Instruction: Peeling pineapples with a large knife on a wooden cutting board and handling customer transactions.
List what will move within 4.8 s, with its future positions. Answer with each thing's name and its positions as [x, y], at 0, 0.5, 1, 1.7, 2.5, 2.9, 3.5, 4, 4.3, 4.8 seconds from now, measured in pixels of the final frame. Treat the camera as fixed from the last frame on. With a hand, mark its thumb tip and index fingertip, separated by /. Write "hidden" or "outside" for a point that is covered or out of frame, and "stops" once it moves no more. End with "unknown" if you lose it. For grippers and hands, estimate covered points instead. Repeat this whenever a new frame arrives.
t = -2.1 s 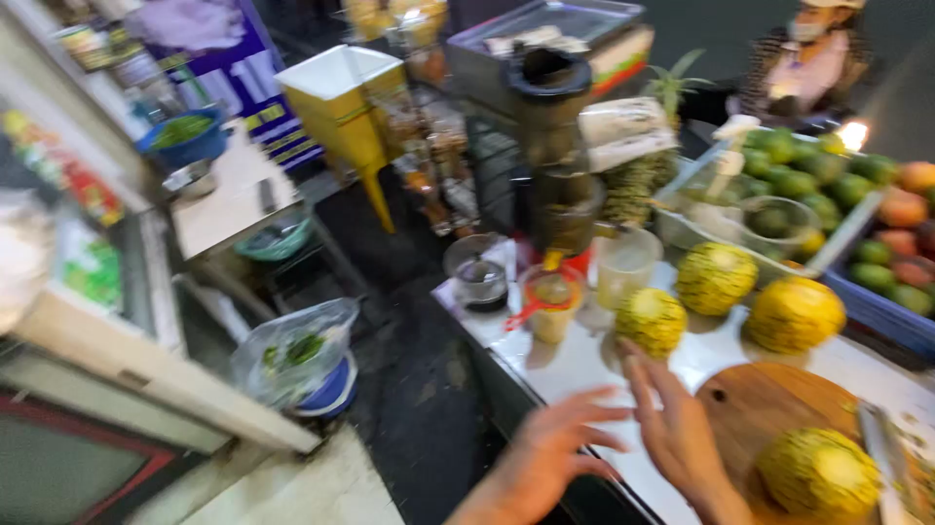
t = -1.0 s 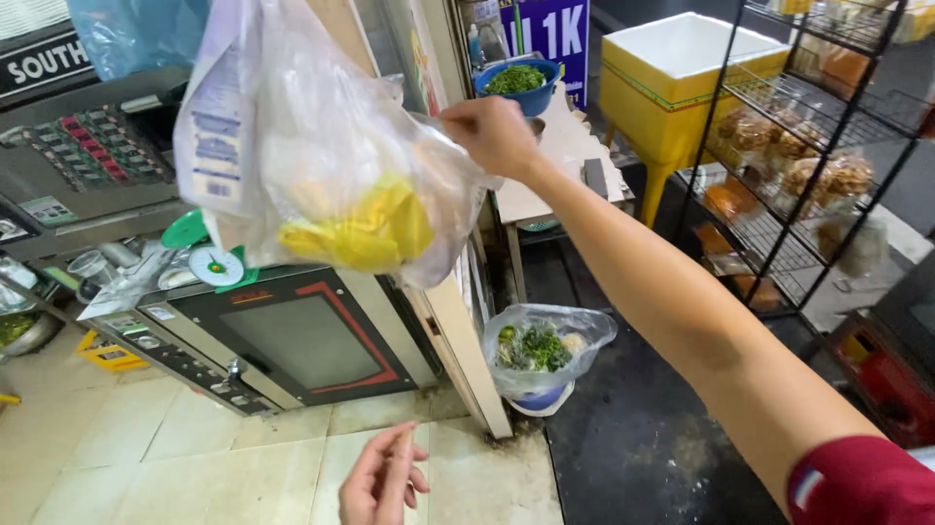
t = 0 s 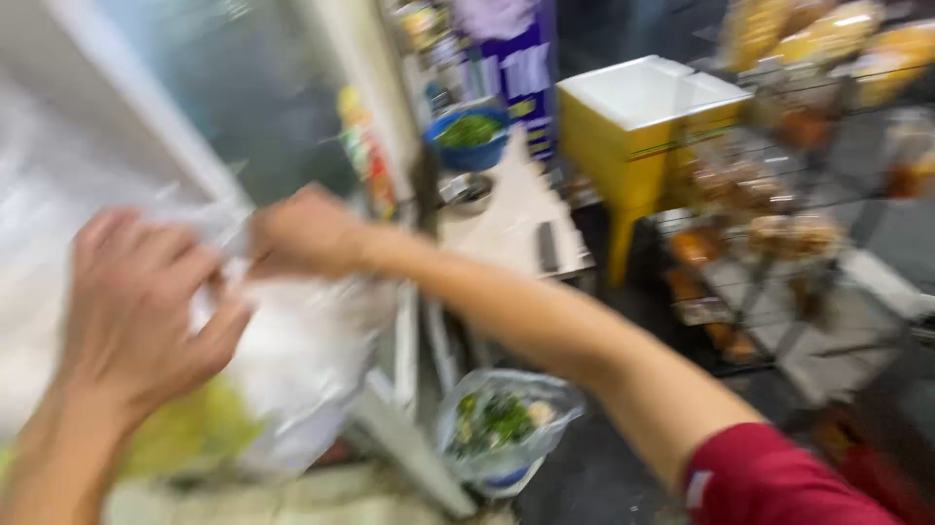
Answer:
clear plastic bag: [234, 241] [320, 264] [290, 162] outside hidden hidden hidden hidden hidden hidden
left hand: [243, 296]/[213, 290] [270, 318]/[251, 321] [291, 323]/[209, 270] outside unknown
right hand: [258, 278]/[258, 268] [256, 159]/[312, 176] [321, 15]/[300, 46] outside outside unknown

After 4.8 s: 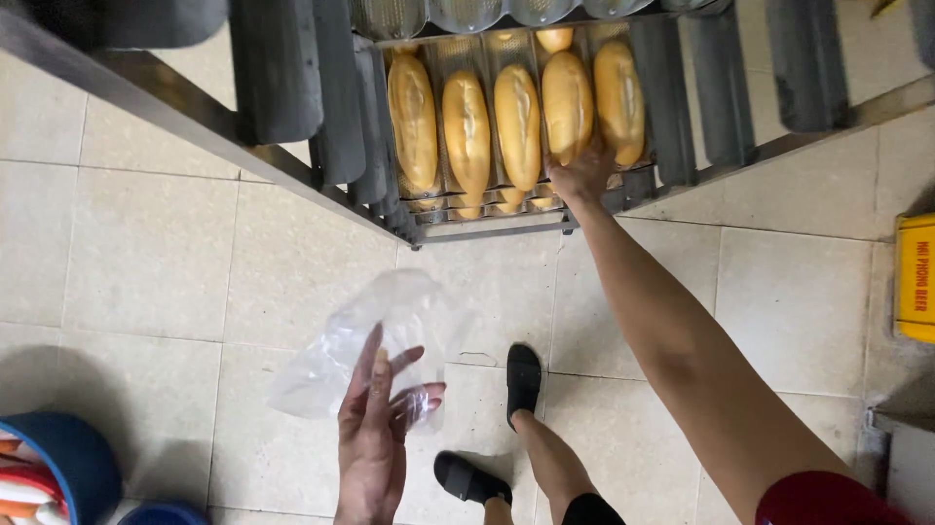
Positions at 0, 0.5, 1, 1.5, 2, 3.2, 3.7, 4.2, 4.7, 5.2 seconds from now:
clear plastic bag: [377, 347] [400, 301] [429, 312] [419, 305] [413, 293] [418, 302] [418, 318] [401, 338] [333, 496] outside
small golden baguette: [567, 105] [507, 265] [439, 275] [431, 270] [405, 249] hidden hidden hidden hidden hidden
small golden baguette: [517, 125] [517, 125] [519, 116] [465, 291] [421, 276] hidden hidden hidden hidden hidden
small golden baguette: [466, 131] [466, 131] [466, 131] [466, 131] [447, 127] hidden hidden hidden hidden hidden
small golden baguette: [413, 122] [413, 122] [413, 122] [413, 122] [413, 122] [456, 169] hidden hidden hidden hidden
small golden baguette: [619, 102] [619, 102] [619, 102] [619, 102] [619, 102] [619, 102] [619, 102] [510, 163] outside hidden
left hand: [382, 358]/[385, 326] [367, 318]/[388, 287] [351, 323]/[377, 286] [355, 309]/[377, 272] [342, 328]/[366, 292] [341, 335]/[365, 298] [328, 367]/[350, 326] [329, 380]/[352, 334] outside outside
right hand: [550, 154]/[590, 128] [551, 293]/[545, 245] [510, 164]/[542, 135] [506, 308]/[476, 267] [457, 171]/[480, 125] [508, 197]/[505, 167] [543, 181]/[558, 170] [552, 209]/[567, 187] [399, 519]/[355, 455] unknown

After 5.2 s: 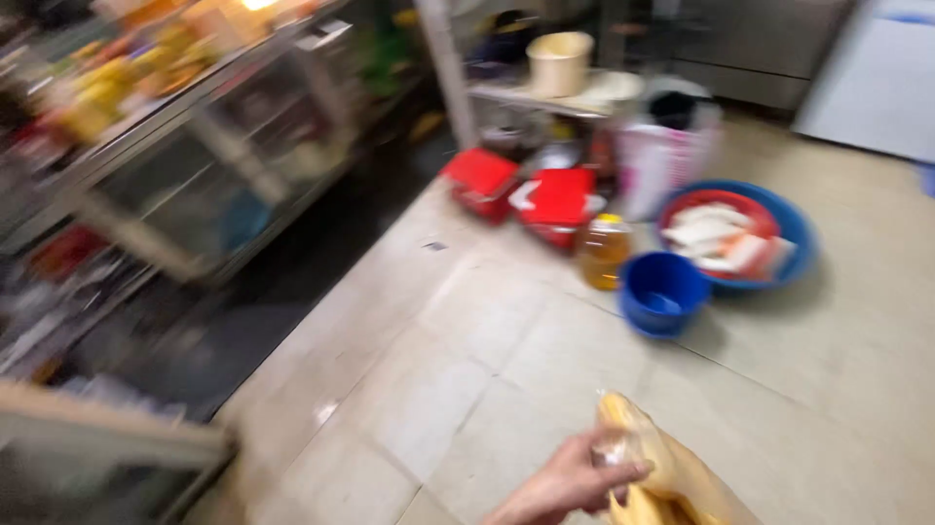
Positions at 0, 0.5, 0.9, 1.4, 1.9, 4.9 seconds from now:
clear plastic bag: [654, 474] [284, 479] [68, 394] outside outside outside
left hand: [636, 458]/[632, 444] [256, 403]/[250, 375] [53, 382]/[41, 347] outside outside unknown

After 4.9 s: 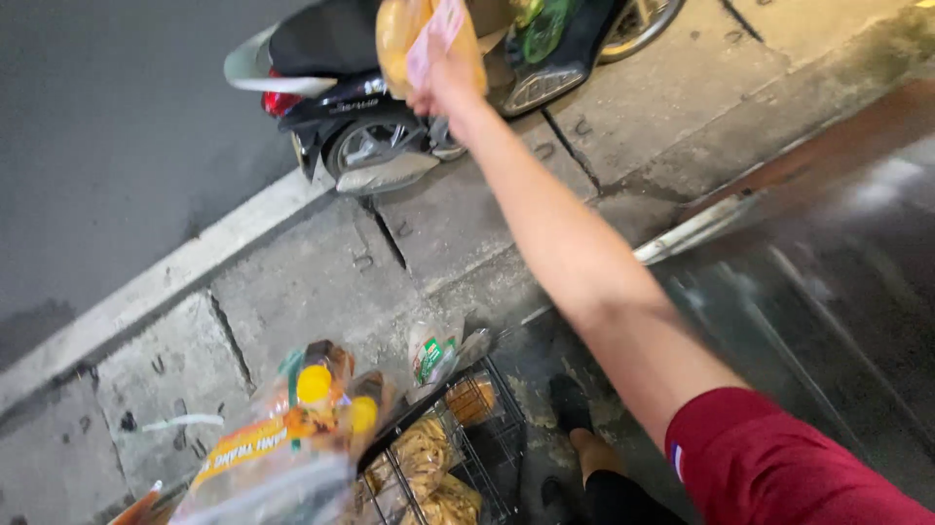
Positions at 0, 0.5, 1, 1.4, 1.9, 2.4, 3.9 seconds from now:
pink banknote: [435, 44] [770, 243] hidden hidden hidden hidden hidden
right hand: [433, 38]/[414, 61] [578, 238]/[556, 231] outside outside unknown

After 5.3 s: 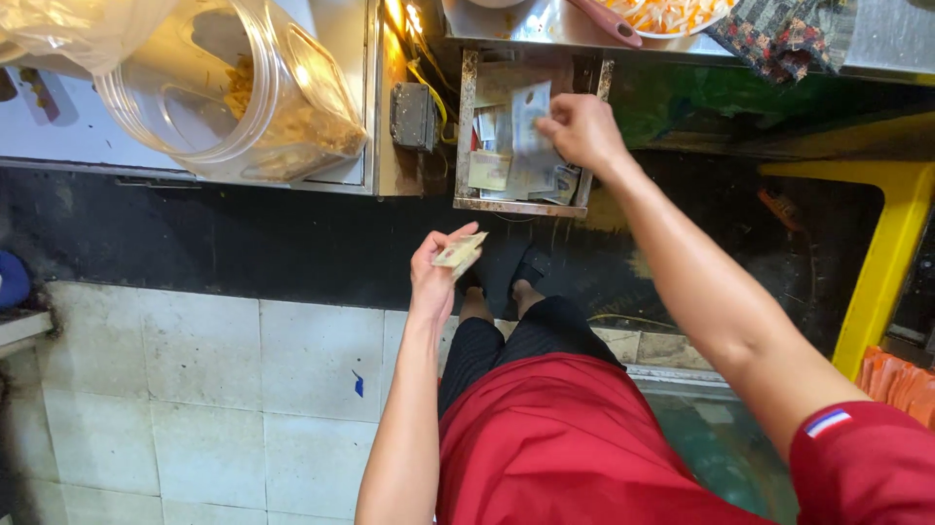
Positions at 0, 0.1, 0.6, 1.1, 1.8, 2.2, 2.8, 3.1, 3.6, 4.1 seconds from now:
yellowish banknote: [459, 254] [469, 251] [451, 243] [429, 242] [419, 232] [440, 220] [395, 245] [376, 289] [351, 305] [59, 337]
blue banknote: [532, 131] [535, 139] [486, 238] [467, 241] [461, 247] [478, 234] [442, 262] [420, 299] [390, 326] [109, 364]
pale whitish banknote: hidden hidden hidden hidden hidden [523, 123] [436, 215] [416, 258] [390, 282] [90, 312]
brownish banknote: hidden hidden hidden hidden hidden hidden hidden hidden [512, 165] [151, 322]
left hand: [464, 242]/[461, 244] [468, 238]/[462, 231] [473, 239]/[482, 236] [465, 239]/[465, 229] [458, 236]/[467, 220] [469, 223]/[484, 211] [448, 233]/[432, 216] [430, 275]/[417, 259] [400, 300]/[398, 282] [89, 322]/[104, 299]
right hand: [536, 125]/[541, 118] [544, 130]/[542, 128] [519, 184]/[523, 175] [558, 150]/[575, 156] [517, 133]/[529, 142] [532, 131]/[540, 136] [489, 150]/[493, 149] [501, 139]/[507, 133] [524, 168]/[531, 166] [134, 305]/[145, 304]

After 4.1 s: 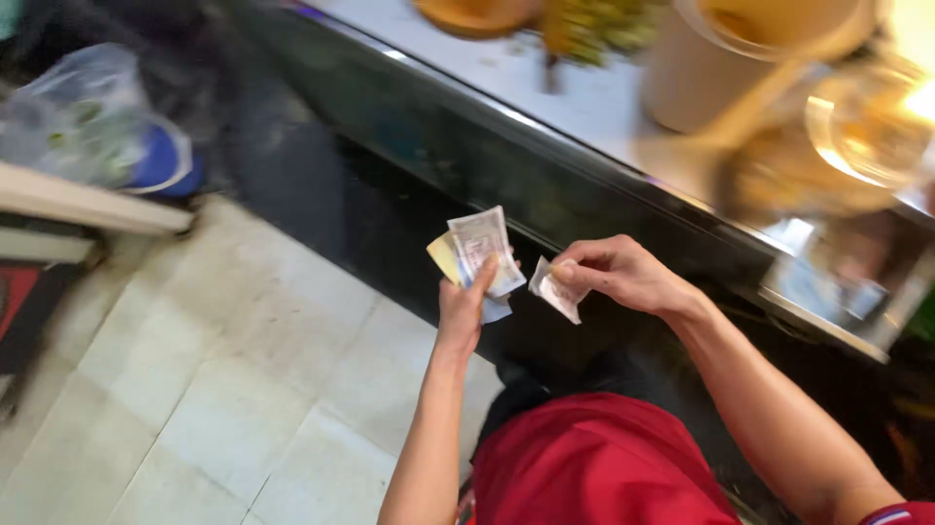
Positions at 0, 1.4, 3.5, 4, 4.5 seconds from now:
yellowish banknote: [443, 255] outside hidden hidden hidden
blue banknote: [488, 303] outside hidden hidden hidden
pale whitish banknote: [485, 248] outside hidden hidden hidden
brownish banknote: [558, 289] outside hidden hidden hidden
left hand: [490, 258]/[493, 242] outside unknown
right hand: [563, 269]/[554, 269] outside outside outside outside

